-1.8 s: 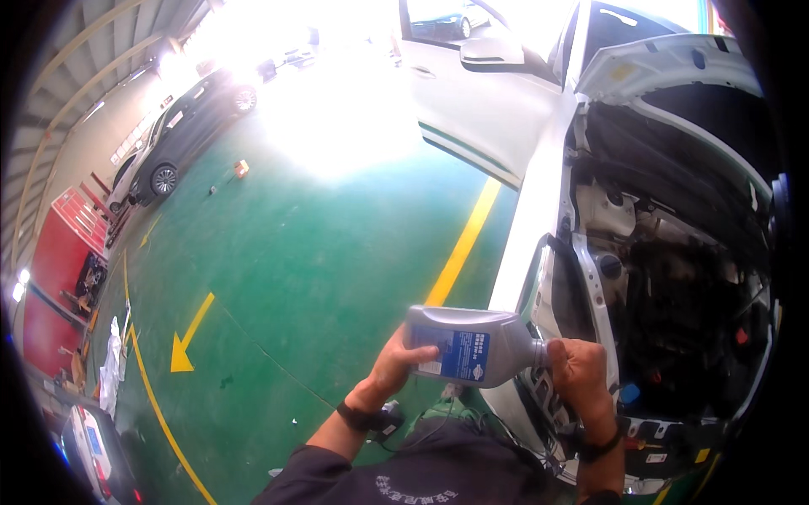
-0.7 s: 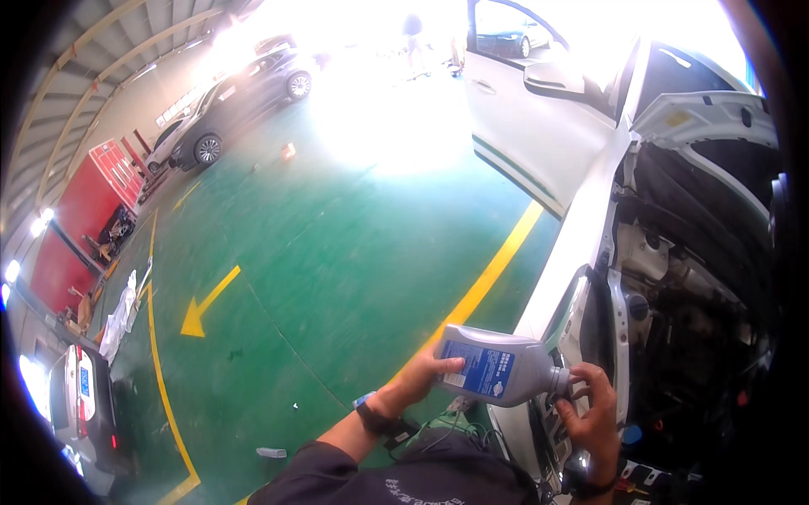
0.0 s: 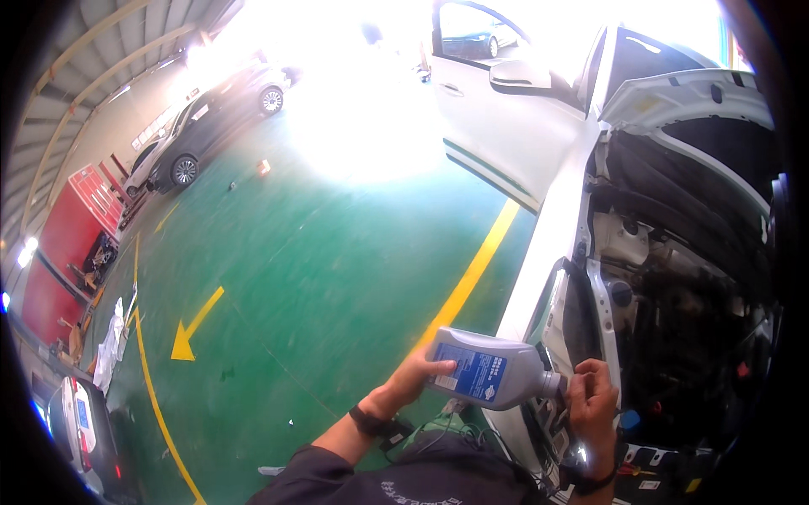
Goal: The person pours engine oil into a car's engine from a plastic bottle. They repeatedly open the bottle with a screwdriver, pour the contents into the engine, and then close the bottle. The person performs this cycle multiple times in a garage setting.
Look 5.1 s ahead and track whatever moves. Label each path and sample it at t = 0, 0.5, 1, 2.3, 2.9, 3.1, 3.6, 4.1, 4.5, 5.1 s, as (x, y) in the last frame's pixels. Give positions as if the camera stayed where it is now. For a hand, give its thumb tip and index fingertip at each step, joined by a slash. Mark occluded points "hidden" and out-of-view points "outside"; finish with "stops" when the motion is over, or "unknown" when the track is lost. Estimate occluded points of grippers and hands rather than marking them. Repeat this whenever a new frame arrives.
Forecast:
grey oil bottle with blue label: (489, 370) (493, 372) (489, 374) (460, 379) (399, 340) (364, 343) (317, 380) (322, 381) (331, 390) (320, 400)
grey bottle cap: (565, 386) (567, 390) (563, 395) (528, 393) (448, 329) (405, 316) (325, 322) (315, 308) (309, 309) (296, 331)
left hand: (457, 361)/(467, 344) (459, 363)/(470, 346) (458, 366)/(469, 349) (428, 392)/(416, 344) (358, 343)/(349, 311) (318, 343)/(317, 327) (282, 386)/(264, 380) (298, 376)/(269, 381) (300, 390)/(289, 398) (309, 403)/(270, 411)
right hand: (566, 391)/(576, 370) (559, 400)/(577, 375) (554, 400)/(571, 378) (526, 391)/(533, 385) (449, 314)/(447, 320) (399, 305)/(404, 307) (319, 312)/(324, 312) (303, 303)/(311, 307) (297, 304)/(304, 306) (282, 326)/(288, 329)

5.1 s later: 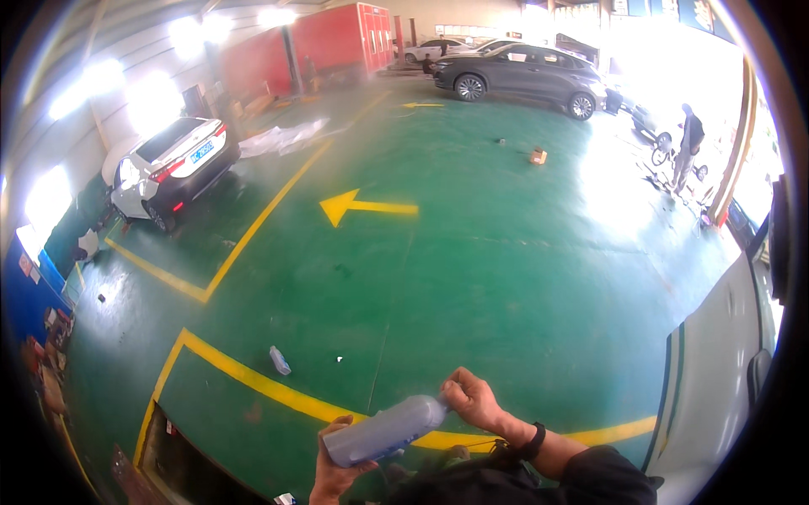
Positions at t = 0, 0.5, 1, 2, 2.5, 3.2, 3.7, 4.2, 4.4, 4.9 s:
grey oil bottle with blue label: (384, 431) (388, 438) (448, 390) (504, 374) (451, 357) (317, 364) (291, 359) stops
grey bottle cap: (449, 400) (429, 412) (476, 379) (511, 353) hidden hidden hidden hidden hidden hidden
grey bottle cap: hidden hidden hidden hidden hidden hidden hidden (397, 433) (397, 433) (386, 421)
left hand: (380, 466)/(342, 423) (364, 471)/(327, 430) (318, 465)/(300, 446) outside outside outside outside outside outside outside
right hand: (445, 384)/(445, 386) (420, 401)/(426, 397) (459, 383)/(471, 368) (498, 355)/(512, 346) (433, 344)/(444, 332) (339, 347)/(347, 339) (369, 353)/(373, 349) (413, 412)/(416, 405) (421, 428)/(423, 425) (391, 417)/(398, 421)

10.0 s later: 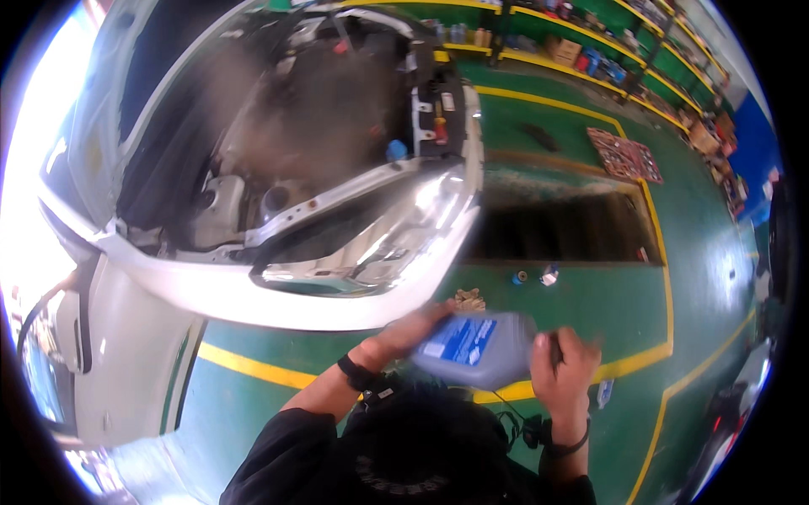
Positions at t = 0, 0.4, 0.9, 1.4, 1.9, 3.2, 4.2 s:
grey oil bottle with blue label: (475, 350) (338, 243) (276, 226) (277, 229) (245, 216) (266, 259) (262, 276)
grey bottle cap: (552, 350) (378, 199) (277, 218) (275, 223) (240, 224) (376, 102) (432, 100)
red-handled screwdriver: (440, 124) (440, 124) (440, 124) (440, 124) (440, 124) (440, 124) (439, 148)
silver foil bottle seal: hidden hidden hidden hidden hidden (222, 282) (215, 303)
left hand: (450, 302)/(455, 311) (345, 273)/(316, 240) (296, 224)/(258, 205) (294, 222)/(259, 210) (288, 240)/(265, 226) (275, 279)/(226, 251) (268, 302)/(220, 275)
right hand: (537, 336)/(546, 344) (346, 189)/(374, 204) (264, 227)/(268, 207) (265, 233)/(252, 217) (257, 250)/(246, 232) (370, 105)/(366, 99) (429, 126)/(447, 118)

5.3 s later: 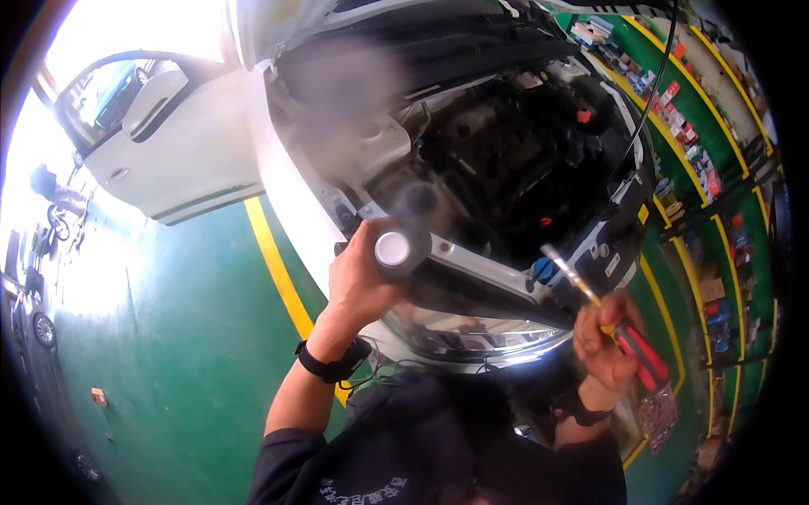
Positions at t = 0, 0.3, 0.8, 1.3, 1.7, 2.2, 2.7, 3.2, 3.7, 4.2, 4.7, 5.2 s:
red-handled screwdriver: (619, 331) (598, 289) (438, 363) (418, 307) (507, 351) (430, 277) (449, 265) (490, 249) (493, 277) (492, 242) (493, 242) (489, 271)
right hand: (637, 366)/(598, 319) (622, 245)/(605, 242) (525, 191)/(516, 239) (463, 200)/(484, 233) (546, 213)/(543, 256) (474, 205)/(490, 237) (453, 209)/(469, 231) (526, 215)/(514, 234) (522, 250)/(511, 273) (525, 219)/(520, 243) (526, 223)/(520, 245) (522, 267)/(507, 275)

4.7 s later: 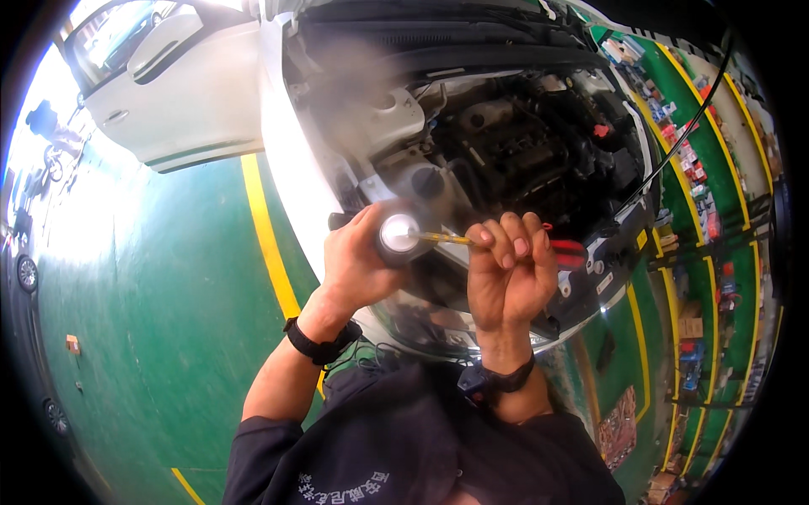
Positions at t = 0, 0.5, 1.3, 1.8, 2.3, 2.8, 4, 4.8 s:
grey oil bottle with blue label: (401, 230) (398, 229) (400, 224) (400, 225) (405, 227) (396, 218) (413, 211) (379, 230)
red-handled screwdriver: (516, 247) (504, 275) (491, 301) (502, 259) (566, 241) (411, 253) (539, 294) (495, 467)
silver foil bottle seal: (398, 232) (394, 231) (396, 223) (396, 225) (405, 228) hidden (490, 231) hidden
left hand: (406, 256)/(406, 204) (403, 258)/(405, 204) (404, 251)/(401, 200) (401, 257)/(402, 200) (402, 257)/(407, 203) (419, 251)/(409, 214) (412, 239)/(410, 190) (361, 256)/(369, 183)
right hand: (547, 232)/(535, 252) (535, 277)/(516, 281) (513, 306)/(497, 298) (533, 243)/(515, 258) (586, 202)/(574, 216) (420, 246)/(394, 221) (495, 226)/(511, 222) (491, 470)/(492, 473)

